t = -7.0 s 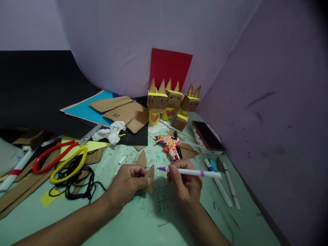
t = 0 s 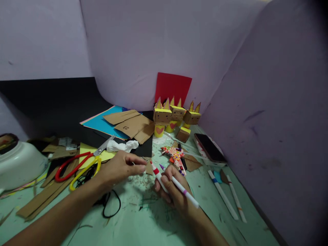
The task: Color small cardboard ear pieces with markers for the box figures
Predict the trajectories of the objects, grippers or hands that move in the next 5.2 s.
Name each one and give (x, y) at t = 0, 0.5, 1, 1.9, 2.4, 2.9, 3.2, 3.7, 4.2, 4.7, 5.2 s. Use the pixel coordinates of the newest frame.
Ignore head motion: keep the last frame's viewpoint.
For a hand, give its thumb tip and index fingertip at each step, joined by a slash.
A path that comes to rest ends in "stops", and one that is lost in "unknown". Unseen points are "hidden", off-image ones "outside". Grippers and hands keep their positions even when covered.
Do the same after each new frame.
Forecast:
white marker with purple band: (181, 188) (232, 213) (240, 186) (239, 192) stops
white marker with red band: (161, 180) (151, 175) (155, 181) (179, 183) (177, 181) (187, 177) (187, 178) (191, 181) (187, 183) (191, 181) (192, 181)
small cardboard ear triangle: (160, 185) (160, 185) (160, 185) (162, 187) (160, 187) (164, 181) (163, 178) (162, 175) stops
left hand: (148, 169)/(149, 166) (149, 161)/(144, 164) (152, 164)/(146, 168) (154, 189)/(155, 188) (158, 189)/(156, 187) (169, 191)/(163, 197) (165, 183)/(160, 196) (162, 181)/(158, 194) (161, 182)/(157, 197) stops
right hand: (163, 177)/(168, 182) (218, 206)/(218, 204) (223, 192)/(214, 175) (172, 179)/(171, 176) (168, 183)/(170, 175) (170, 175)/(178, 170) (174, 168)/(176, 167) (179, 173)/(178, 181) (175, 175)/(174, 182) (180, 173)/(178, 179) (181, 172)/(179, 176)

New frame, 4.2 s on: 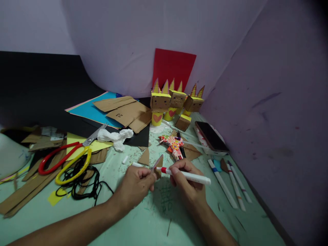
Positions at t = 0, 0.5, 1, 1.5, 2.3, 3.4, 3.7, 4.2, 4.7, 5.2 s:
white marker with red band: (184, 175) (189, 172) (191, 172) (191, 171) (194, 170) (197, 168) (187, 176) (191, 172) (189, 174) (188, 171)
right hand: (172, 167)/(171, 174) (177, 164)/(175, 170) (178, 163)/(176, 167) (178, 162)/(176, 167) (181, 161)/(178, 164) (185, 158)/(181, 161) (174, 169)/(175, 168) (177, 165)/(178, 165) (177, 166)/(176, 167) (177, 163)/(177, 163)

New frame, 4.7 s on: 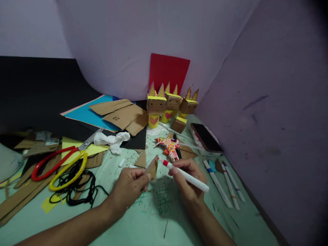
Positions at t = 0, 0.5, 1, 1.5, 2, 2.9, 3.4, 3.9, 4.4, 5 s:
white marker with red band: (184, 176) (183, 172) (185, 167) (186, 170) (189, 172) (183, 166) (184, 165) (178, 173) stops
right hand: (172, 168)/(172, 168) (173, 165)/(173, 165) (176, 161)/(175, 161) (177, 164)/(175, 165) (180, 169)/(181, 173) (174, 161)/(173, 162) (176, 160)/(175, 160) (167, 170)/(166, 172) stops

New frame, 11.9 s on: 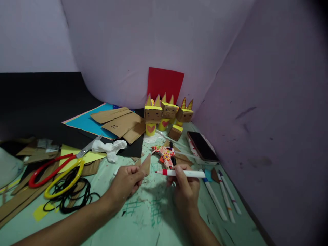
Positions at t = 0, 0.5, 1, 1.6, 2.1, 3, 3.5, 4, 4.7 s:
white marker with red band: (181, 174) (170, 181) (174, 177) (172, 174) (188, 170) (261, 205) (168, 163) (167, 171) (160, 170)
white marker cap: hidden hidden hidden hidden hidden (130, 179) (130, 176) (131, 172) (135, 184)
small cardboard ear triangle: (146, 165) (149, 168) (150, 170) (149, 171) (148, 169) stops
left hand: (148, 170)/(141, 181) (151, 175)/(143, 189) (151, 175)/(143, 188) (149, 177)/(142, 188) (150, 175)/(143, 185) (109, 135)/(108, 137) (128, 178)/(129, 178) (135, 175)/(140, 176) unknown
right hand: (177, 165)/(172, 172) (160, 175)/(157, 183) (164, 172)/(160, 177) (165, 168)/(162, 171) (179, 161)/(176, 159) (235, 197)/(236, 187) (167, 160)/(160, 157) (163, 168)/(157, 166) (158, 167)/(150, 168)

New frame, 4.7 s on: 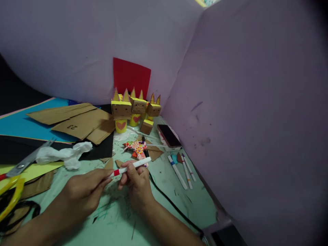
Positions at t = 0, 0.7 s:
white marker with red band: (132, 166) (128, 175)
white marker cap: (105, 187) (111, 199)
right hand: (130, 163)/(121, 166) (123, 165)/(119, 177)

